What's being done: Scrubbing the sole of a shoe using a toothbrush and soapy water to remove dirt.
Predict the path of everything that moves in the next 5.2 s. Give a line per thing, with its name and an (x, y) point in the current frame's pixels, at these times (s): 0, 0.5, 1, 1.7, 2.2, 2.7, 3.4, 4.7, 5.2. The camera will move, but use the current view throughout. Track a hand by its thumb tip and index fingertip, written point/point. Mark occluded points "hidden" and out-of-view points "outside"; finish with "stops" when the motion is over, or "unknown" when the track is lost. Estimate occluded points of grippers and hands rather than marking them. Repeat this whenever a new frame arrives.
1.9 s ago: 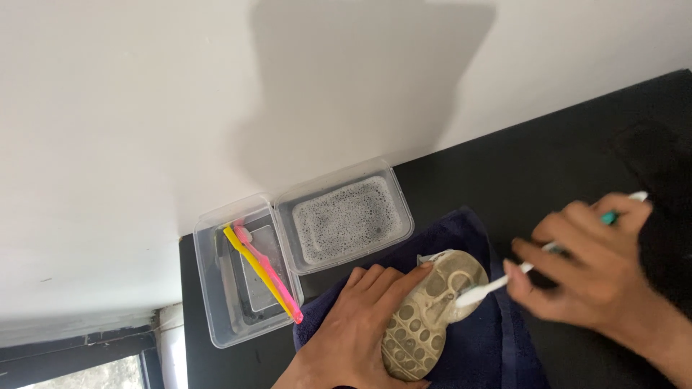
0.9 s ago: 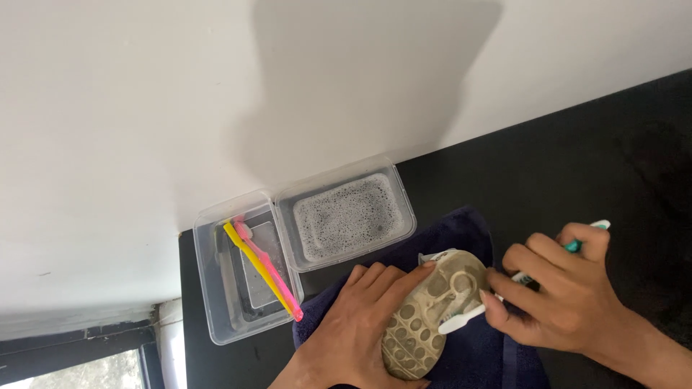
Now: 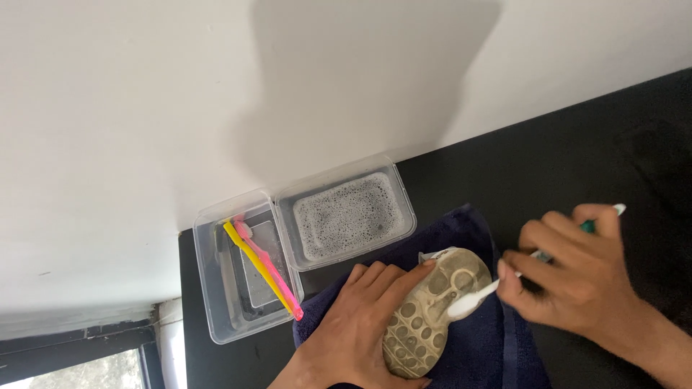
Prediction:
white and green toothbrush: (535, 259) (555, 247) (536, 259) (532, 265) (544, 260) (562, 241) (548, 258) (561, 248) (564, 254)
right hand: (501, 252)/(515, 267) (517, 240)/(538, 255) (504, 253)/(518, 267) (497, 265)/(512, 274) (510, 257)/(520, 264) (522, 236)/(537, 253) (510, 259)/(519, 264) (518, 247)/(526, 257) (529, 255)/(534, 266)

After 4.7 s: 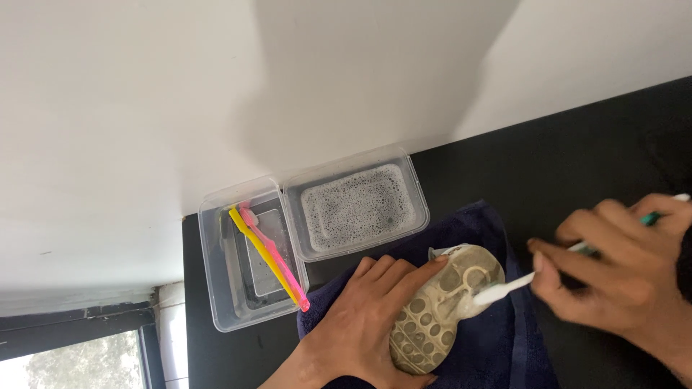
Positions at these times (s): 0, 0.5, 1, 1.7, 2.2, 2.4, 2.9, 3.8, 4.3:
white and green toothbrush: (578, 247) (582, 254) (596, 237) (564, 254) (549, 261) (556, 220) (531, 262) (515, 328) (500, 337)
small shoe with beige sole: (442, 308) (442, 308) (442, 308) (443, 308) (445, 308) (444, 306) (441, 287) (431, 288) (427, 286)
navy blue towel: (455, 314) (455, 314) (455, 314) (455, 314) (455, 314) (455, 314) (470, 305) (459, 301) (454, 302)
left hand: (433, 388)/(445, 261) (432, 388)/(444, 262) (433, 388)/(445, 262) (436, 386)/(444, 262) (436, 385)/(445, 262) (451, 383)/(446, 262) (423, 331)/(420, 249) (434, 327)/(421, 240) (442, 356)/(423, 238)
right hand: (534, 245)/(540, 256) (545, 253)/(549, 265) (557, 235)/(564, 248) (525, 260)/(532, 262) (517, 277)/(523, 251) (508, 267)/(531, 180) (507, 251)/(494, 242) (459, 313)/(472, 287) (469, 315)/(454, 303)

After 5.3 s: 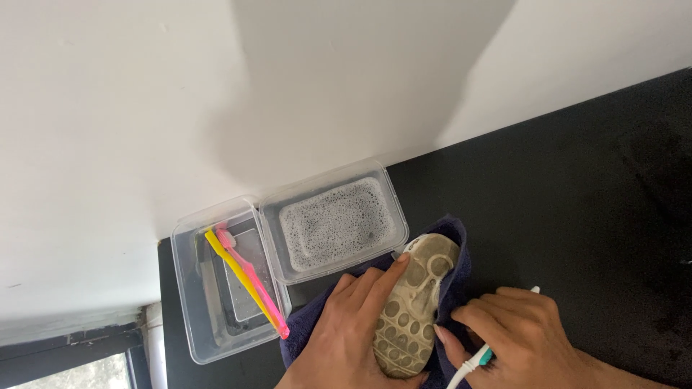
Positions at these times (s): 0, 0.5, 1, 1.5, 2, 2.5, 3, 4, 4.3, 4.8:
white and green toothbrush: (486, 353) (521, 312) (512, 318) (504, 339) (480, 346) (487, 368) (488, 350) (477, 230) (343, 242) (288, 227)
small shoe with beige sole: (413, 305) (417, 305) (415, 308) (418, 309) (413, 305) (418, 308) (421, 310) (420, 319) (401, 335) (416, 329)
navy blue towel: (440, 317) (446, 320) (442, 324) (446, 322) (445, 324) (444, 322) (450, 329) (443, 347) stops
left hand: (430, 378)/(407, 258) (430, 382)/(408, 257) (425, 384)/(409, 259) (426, 382)/(414, 260) (428, 377)/(407, 255) (425, 374)/(415, 259) (431, 380)/(419, 257) outside/(414, 271) outside/(406, 299) (395, 375)/(404, 297)
right hand: (438, 324)/(463, 329) (495, 285)/(502, 295) (468, 291)/(467, 278) (524, 321)/(477, 309) (455, 311)/(443, 300) (464, 341)/(443, 327) (490, 332)/(460, 314) (490, 250)/(461, 209) (391, 255)/(345, 237) (309, 216)/(304, 246)

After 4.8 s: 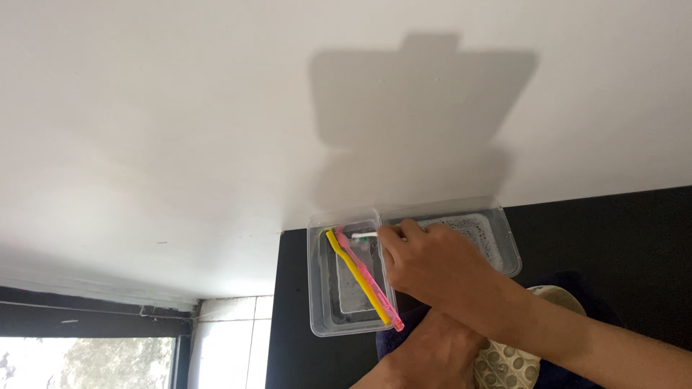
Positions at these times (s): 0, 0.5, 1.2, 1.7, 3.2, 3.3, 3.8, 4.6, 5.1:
white and green toothbrush: (405, 238) (430, 235) (522, 267) (526, 256) (616, 332) (614, 329) (629, 356) (586, 345) (585, 349)
small shoe with beige sole: (521, 346) (521, 347) (528, 350) (535, 347) (524, 352) (539, 350) (544, 364) (512, 349) (511, 344)
left hand: (503, 379)/(505, 319) outside/(518, 313) outside/(527, 302) outside/(530, 295) outside/(511, 311) outside/(523, 319) outside/(527, 336) outside/(501, 315) outside/(504, 315)
right hand: (426, 232)/(416, 256) (447, 241)/(424, 230) (529, 283)/(533, 284) (547, 270)/(526, 238) (628, 345)/(594, 304) (619, 339)/(591, 300) (634, 358)/(625, 342) (573, 354)/(570, 325) (570, 356)/(568, 327)

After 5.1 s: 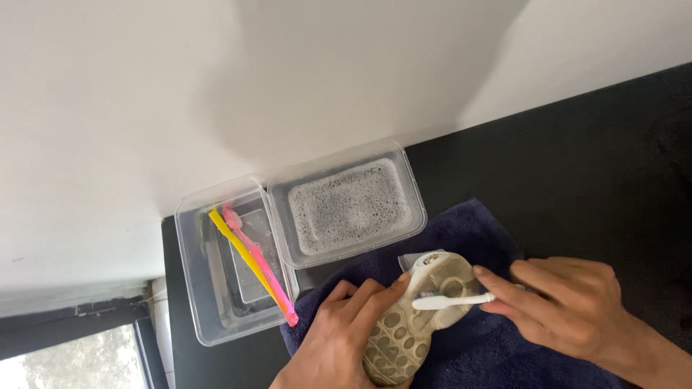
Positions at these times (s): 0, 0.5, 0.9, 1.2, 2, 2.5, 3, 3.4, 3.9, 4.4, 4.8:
white and green toothbrush: (497, 296) (495, 295) (512, 284) (514, 285) (511, 287) (503, 292) (510, 289) (503, 284) (517, 274) (503, 292) (505, 294)
left hand: (423, 388)/(411, 280) outside/(411, 280) (397, 387)/(409, 279) outside/(409, 280) outside/(409, 281) outside/(409, 282) outside/(413, 282) outside/(414, 282) outside/(415, 280) outside/(416, 277) outside/(416, 280)
right hand: (484, 305)/(481, 275) (480, 302)/(478, 273) (497, 291)/(492, 263) (499, 292)/(497, 263) (495, 295)/(494, 261) (489, 299)/(484, 268) (493, 297)/(491, 268) (488, 292)/(485, 259) (501, 285)/(499, 252) (486, 298)/(483, 267) (484, 304)/(487, 269)

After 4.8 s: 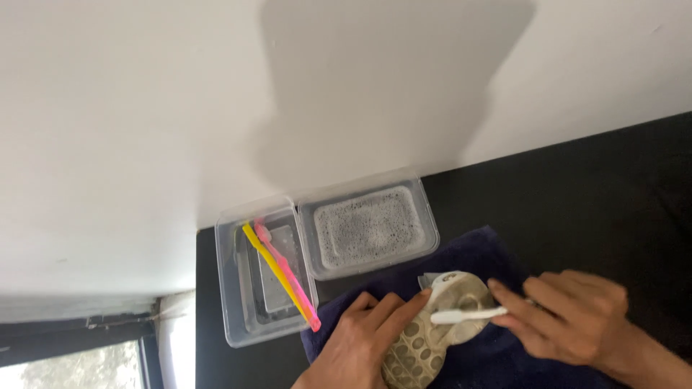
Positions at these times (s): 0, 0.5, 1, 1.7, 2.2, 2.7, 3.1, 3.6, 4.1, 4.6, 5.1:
white and green toothbrush: (510, 310) (511, 299) (507, 311) (508, 305) (502, 326) (512, 313) (511, 315) (519, 308) (517, 309) (505, 314) (513, 319)
left hand: outside/(430, 292) outside/(428, 291) outside/(427, 292) outside/(421, 294) outside/(419, 292) outside/(421, 294) outside/(422, 294) outside/(421, 290) outside/(424, 293) outside/(421, 295) (440, 382)/(410, 314)
right hand: (491, 319)/(494, 287) (494, 304)/(495, 278) (490, 314)/(493, 289) (480, 304)/(495, 283) (481, 327)/(492, 298) (489, 316)/(501, 283) (488, 316)/(499, 283) (500, 309)/(504, 281) (496, 311)/(498, 286) (481, 315)/(489, 286) (493, 324)/(497, 292)

